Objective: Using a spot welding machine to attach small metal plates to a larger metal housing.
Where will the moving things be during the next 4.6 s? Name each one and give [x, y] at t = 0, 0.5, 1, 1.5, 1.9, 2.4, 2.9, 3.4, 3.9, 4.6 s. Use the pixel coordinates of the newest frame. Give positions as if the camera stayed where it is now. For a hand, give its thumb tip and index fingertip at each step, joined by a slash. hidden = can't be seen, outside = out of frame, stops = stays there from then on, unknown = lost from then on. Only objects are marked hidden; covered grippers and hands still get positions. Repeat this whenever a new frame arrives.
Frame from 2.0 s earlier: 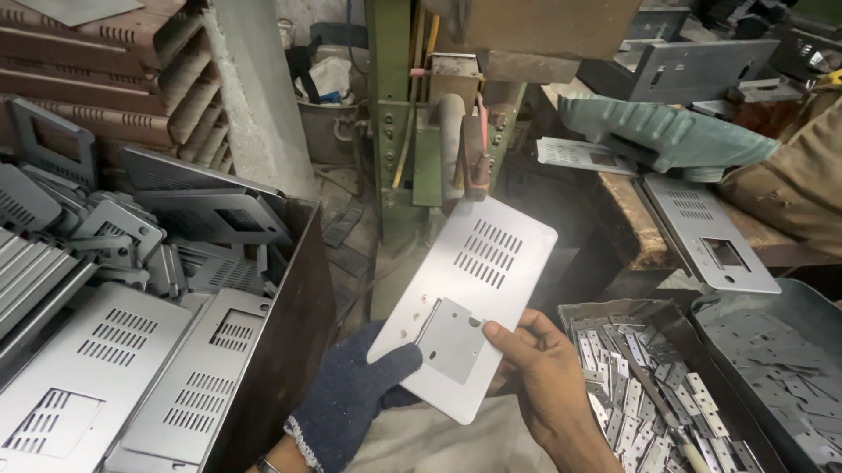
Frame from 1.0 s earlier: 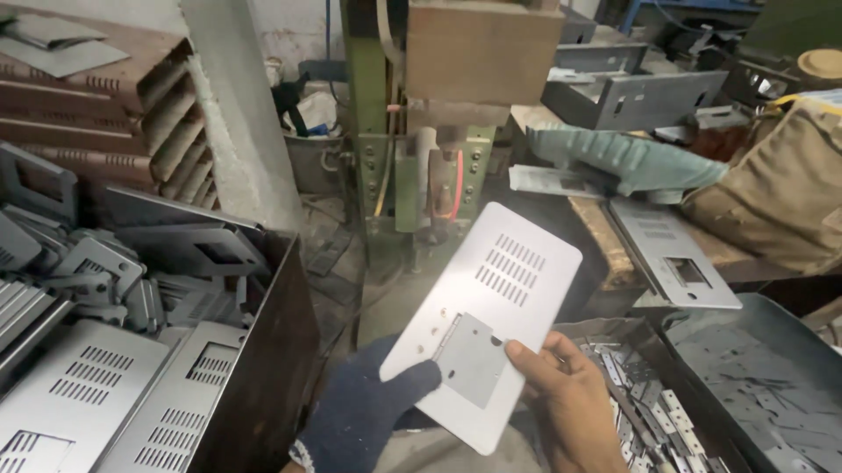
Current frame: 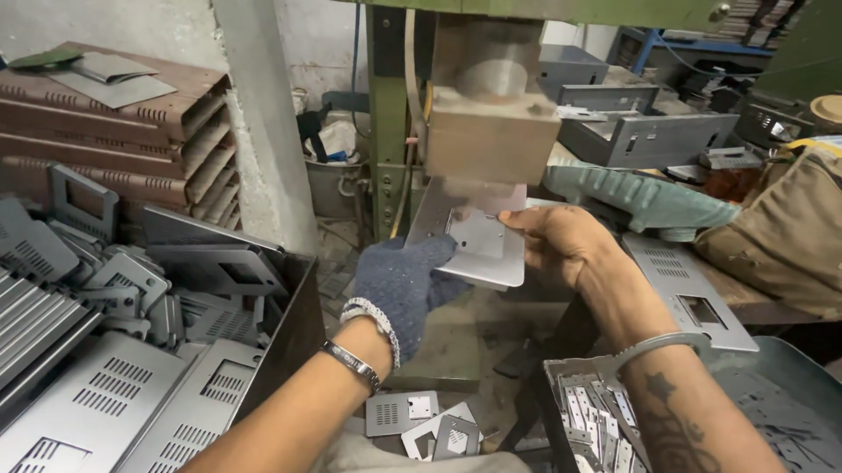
vented silver metal panel: [471, 223] [469, 228] [469, 208] [473, 208] [471, 209] [482, 218] [476, 207] [472, 221] [483, 204] [504, 233]
small square gray metal plate: [476, 234] [471, 234] [474, 223] [478, 221] [476, 223] [485, 227] [479, 220] [475, 224] [482, 213] [502, 258]
left hand: [446, 238]/[450, 242] [417, 247]/[426, 246] [388, 226]/[410, 240] [350, 231]/[349, 236] [384, 230]/[410, 248] [412, 239]/[427, 243] [410, 238]/[419, 232] [412, 232]/[424, 233] [417, 223]/[426, 229] [422, 277]/[437, 277]
right hand: [509, 215]/[505, 210] [509, 223]/[505, 223] [507, 208]/[510, 208] [510, 208]/[510, 206] [509, 208]/[508, 209] [514, 211]/[516, 215] [515, 208]/[513, 214] [512, 205]/[505, 204] [518, 197]/[517, 203] [557, 228]/[530, 227]

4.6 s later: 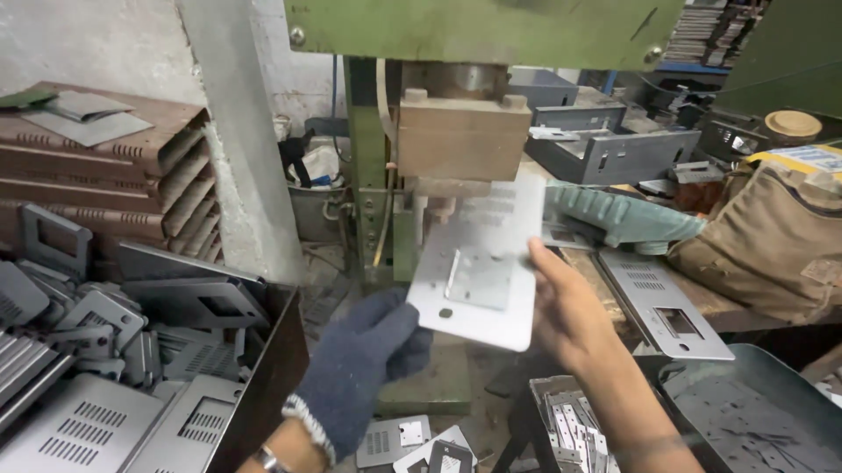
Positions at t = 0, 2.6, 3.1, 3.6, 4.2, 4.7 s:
vented silver metal panel: hidden [85, 377] [222, 382] [253, 356] [273, 364] [308, 408]
small metal hinge: hidden hidden hidden hidden [401, 431] [355, 378]
left hand: [402, 301]/[417, 301] outside [118, 343]/[180, 305] [292, 361]/[278, 318] [320, 415]/[302, 364] [355, 447]/[305, 326]

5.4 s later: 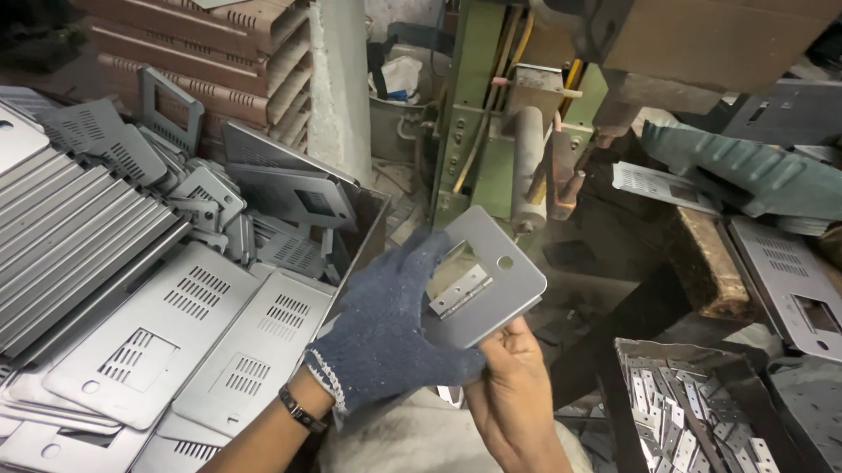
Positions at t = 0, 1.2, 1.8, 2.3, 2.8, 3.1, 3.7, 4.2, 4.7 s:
vented silver metal panel: [434, 309] [457, 251] [451, 237] [448, 237] [458, 235] [485, 209] [521, 144] [524, 148] [533, 146]
small metal hinge: [460, 290] [511, 284] [510, 272] [508, 273] [522, 270] [552, 242] [578, 157] hidden hidden
left hand: [473, 367]/[441, 229] [448, 291]/[454, 268] [437, 280]/[452, 266] [438, 278]/[450, 266] [443, 278]/[454, 266] [474, 249]/[489, 243] [514, 145]/[521, 150] [498, 159]/[500, 162] [467, 155]/[461, 142]
right hand: [478, 325]/[479, 297] [535, 316]/[522, 288] [566, 315]/[546, 307] [565, 314]/[546, 312] [583, 310]/[559, 305] [617, 283]/[598, 278] [633, 175]/[627, 183] [640, 178]/[633, 182] [650, 187]/[639, 187]

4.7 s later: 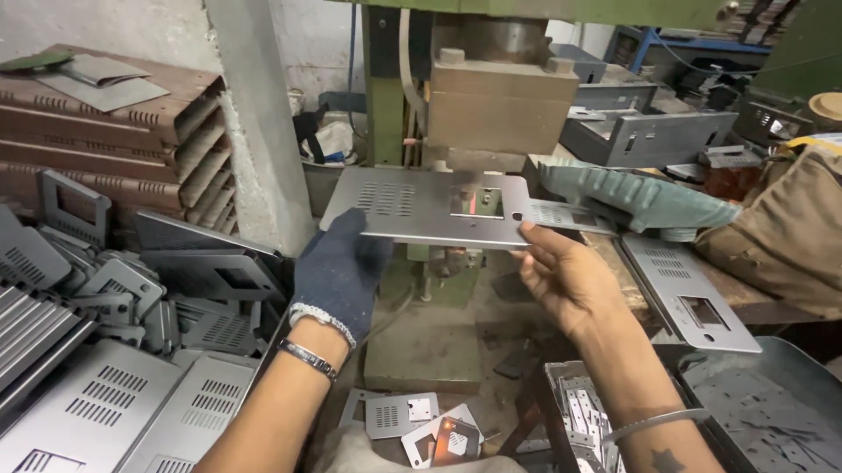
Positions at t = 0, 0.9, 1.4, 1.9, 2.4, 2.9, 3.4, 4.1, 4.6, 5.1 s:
vented silver metal panel: [426, 208] [428, 206] [396, 207] [381, 193] [465, 407] [474, 405] [486, 402] [427, 352] [440, 355] [450, 358]
small square gray metal plate: hidden hidden hidden hidden hidden hidden [624, 386] [422, 390] [427, 388] [430, 397]
left hand: [366, 224]/[363, 212] [377, 236]/[361, 211] [341, 245]/[330, 212] [475, 252]/[483, 245] [537, 382]/[544, 371] unknown
right hand: [530, 228]/[525, 229] [531, 230]/[523, 231] [498, 224]/[489, 230] [592, 301]/[571, 306] [778, 411]/[798, 403] [746, 400]/[778, 384] [667, 402]/[674, 394] [444, 389]/[457, 375] [468, 377]/[475, 363] [470, 382]/[479, 369]

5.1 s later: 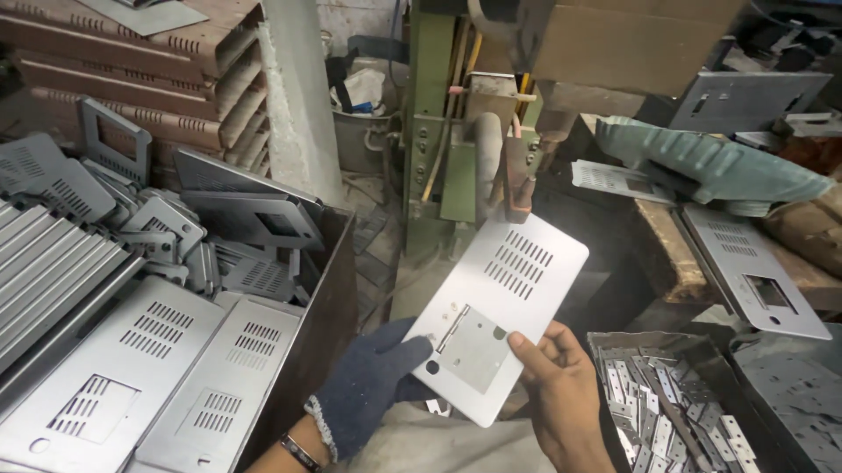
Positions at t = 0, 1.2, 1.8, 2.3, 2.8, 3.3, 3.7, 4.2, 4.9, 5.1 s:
vented silver metal panel: [497, 313] [490, 312] [490, 312] [490, 310] [522, 315] [603, 231] [542, 174] [540, 193] stops
small square gray metal plate: [474, 349] [475, 343] [474, 342] [474, 343] [509, 352] [595, 258] [542, 196] stops
left hand: [422, 341]/[441, 330] [436, 346]/[445, 333] [435, 347]/[443, 327] [439, 349]/[441, 326] [473, 357]/[480, 329] [562, 267]/[554, 256] [517, 198]/[511, 193] [493, 202]/[497, 198] [493, 199]/[495, 193] [486, 201]/[496, 200]
right hand: [515, 338]/[524, 326] [517, 332]/[522, 326] [515, 330]/[523, 325] [515, 332]/[523, 324] [553, 340]/[559, 332] [643, 243]/[640, 234] [581, 174]/[573, 167] [580, 178]/[564, 172] [585, 172]/[577, 173] [584, 175]/[568, 174]

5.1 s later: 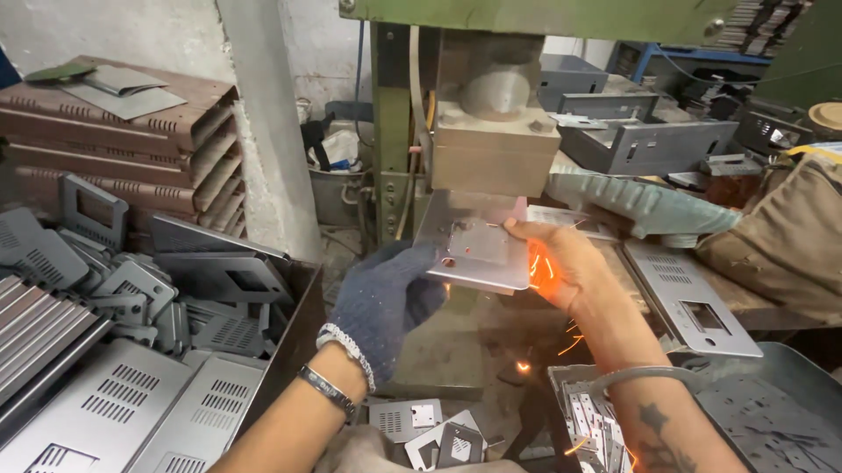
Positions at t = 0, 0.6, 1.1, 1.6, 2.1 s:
vented silver metal panel: [474, 238] [479, 222] [477, 233] [480, 217] [481, 232]
small square gray metal plate: [478, 242] [481, 234] [479, 236] [483, 225] [484, 229]
left hand: [421, 251]/[431, 250] [428, 251]/[435, 251] [426, 245]/[435, 247] [431, 242]/[440, 242] [431, 234]/[439, 237]

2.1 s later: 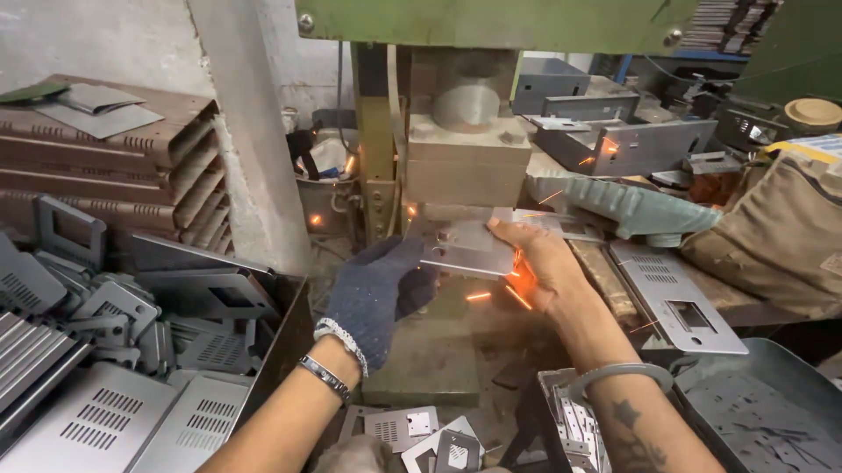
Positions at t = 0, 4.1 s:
left hand: [413, 245]/[421, 247] [117, 304]/[138, 282]

